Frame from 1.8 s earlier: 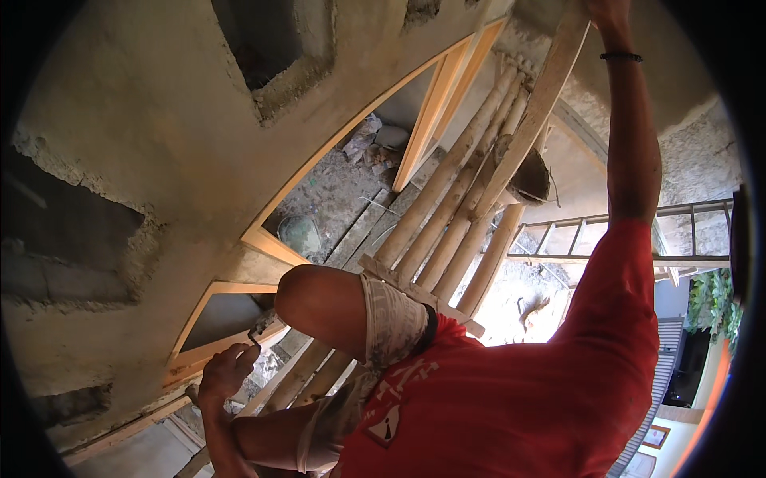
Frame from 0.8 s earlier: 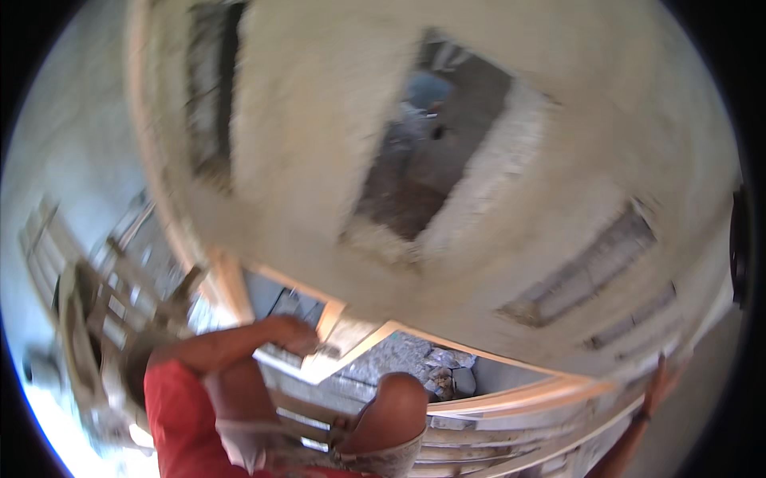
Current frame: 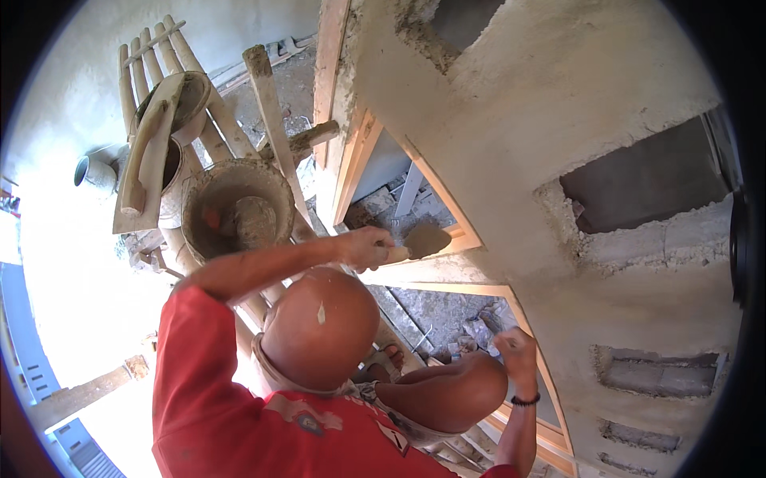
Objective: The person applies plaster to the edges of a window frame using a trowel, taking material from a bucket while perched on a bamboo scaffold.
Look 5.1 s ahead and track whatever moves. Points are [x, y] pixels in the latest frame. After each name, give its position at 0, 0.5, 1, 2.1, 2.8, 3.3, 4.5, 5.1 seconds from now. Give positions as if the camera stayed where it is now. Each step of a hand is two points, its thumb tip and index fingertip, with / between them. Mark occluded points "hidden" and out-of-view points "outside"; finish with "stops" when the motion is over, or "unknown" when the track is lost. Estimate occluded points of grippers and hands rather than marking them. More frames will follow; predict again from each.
steel trowel with wooden handle: [413, 245] [365, 203] [307, 174] [329, 187] [298, 156] hidden [309, 235] [248, 206]
left hand: [397, 258]/[390, 257] [347, 250]/[365, 239] [305, 296]/[307, 293] [224, 271]/[232, 267] [226, 264]/[232, 264] [234, 262]/[239, 261] [235, 264]/[242, 264] [239, 274]/[247, 268]
right hand: [497, 342]/[500, 341] [352, 229]/[353, 237] [289, 220]/[292, 201] [344, 218]/[349, 208] [332, 165]/[330, 157] [335, 197]/[335, 190] [319, 254]/[327, 259] [255, 236]/[260, 225]

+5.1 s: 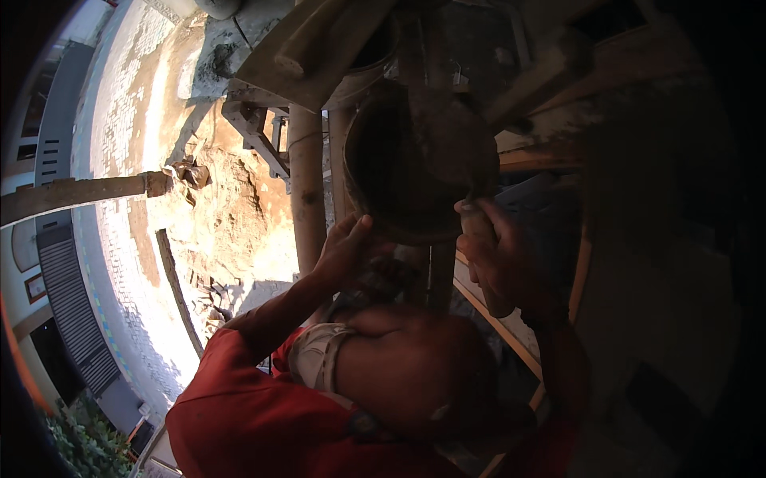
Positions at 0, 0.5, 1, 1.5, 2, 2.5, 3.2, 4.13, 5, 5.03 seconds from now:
steel trowel with wooden handle: [467, 185] [503, 211] [444, 232] [473, 203] [571, 294] [566, 297] [557, 264] [561, 262] [562, 274] [562, 265]
wide mortar-caked bucket: [416, 165] [438, 165] [415, 166] [420, 170] stops
left hand: [370, 220]/[378, 213] [383, 236]/[384, 224] [370, 225]/[374, 220] [354, 208]/[347, 205] [303, 184]/[296, 178] [303, 177]/[280, 170] stops
right hand: [461, 233]/[460, 212] [542, 254]/[537, 231] [470, 264]/[472, 243] [475, 257]/[487, 222] [550, 313]/[563, 300] [544, 310]/[543, 314] [535, 260]/[530, 263] [537, 258]/[535, 264] [535, 270]/[533, 271] [536, 267]/[534, 268]

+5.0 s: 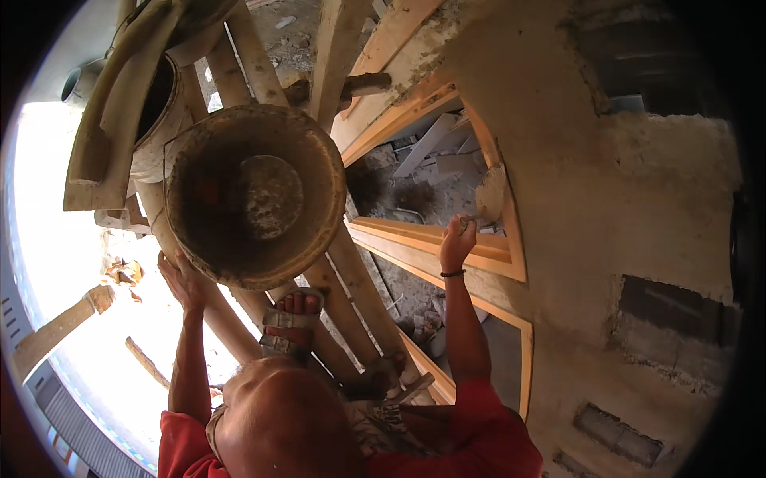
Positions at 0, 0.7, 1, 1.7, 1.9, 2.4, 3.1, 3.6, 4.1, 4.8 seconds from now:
steel trowel with wooden handle: [485, 206] [477, 192] [472, 161] [458, 156] [466, 153] [430, 108] [424, 146] [457, 136] [446, 135] [443, 140]
right hand: [456, 221]/[455, 222] [448, 204]/[447, 205] [442, 173]/[441, 175] [430, 178]/[432, 180] [436, 171]/[436, 174] [416, 131]/[423, 135] [417, 164]/[424, 165] [431, 150]/[434, 153] [422, 154]/[429, 156] [418, 160]/[424, 165]

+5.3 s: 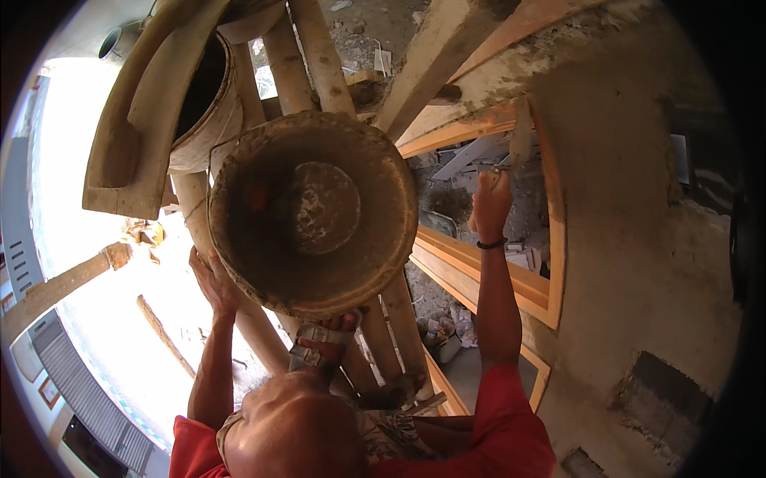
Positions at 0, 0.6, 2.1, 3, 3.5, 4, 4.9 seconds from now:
steel trowel with wooden handle: [515, 149] [497, 143] [444, 175] [466, 151] [462, 154] [478, 171] [503, 152]
right hand: [481, 176]/[489, 174] [464, 165]/[473, 166] [434, 202]/[441, 194] [443, 169]/[456, 171] [435, 174]/[443, 178] [454, 196]/[464, 194] [469, 180]/[480, 179]

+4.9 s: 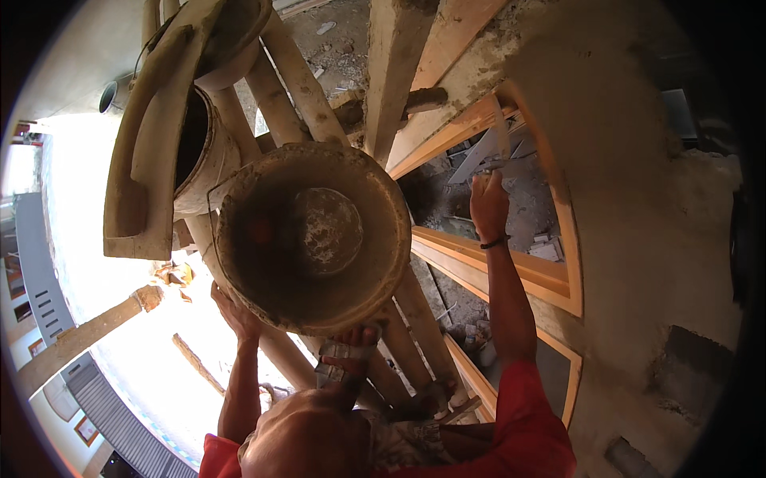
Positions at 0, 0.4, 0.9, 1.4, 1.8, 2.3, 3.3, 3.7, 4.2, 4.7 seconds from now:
steel trowel with wooden handle: [500, 143] [499, 141] [459, 158] [478, 151] [482, 136] [479, 147] [462, 136] [508, 151] [464, 238] [576, 257]
right hand: [472, 178]/[483, 175] [476, 171]/[488, 171] [445, 188]/[454, 184] [482, 168]/[466, 164] [490, 156]/[474, 152] [475, 169]/[460, 170] [454, 170]/[442, 166] [472, 178]/[480, 170] [457, 268]/[463, 258] [543, 291]/[548, 286]

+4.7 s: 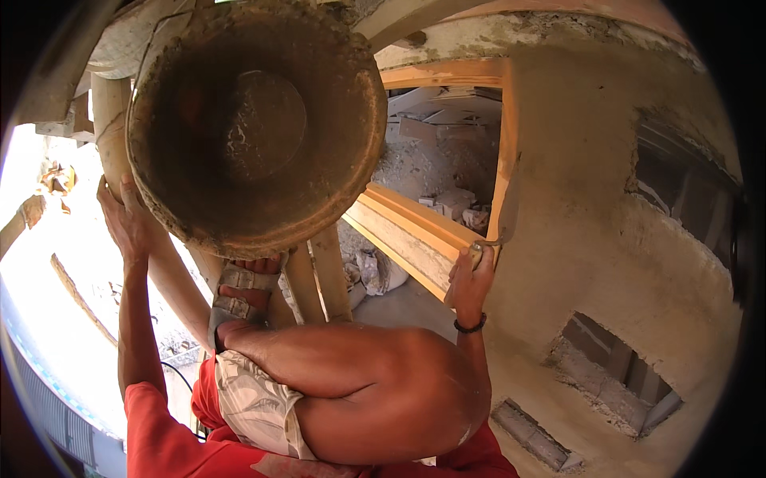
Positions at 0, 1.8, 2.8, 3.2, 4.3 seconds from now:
steel trowel with wooden handle: [503, 227] [520, 170] [521, 152] [521, 148] [516, 137]
left hand: [124, 177]/[105, 177] [128, 193]/[107, 181] [124, 186]/[105, 181] stops
right hand: [464, 248]/[468, 245] [486, 194]/[491, 200] [491, 173]/[493, 184] [490, 169]/[494, 180] [494, 150]/[497, 161]

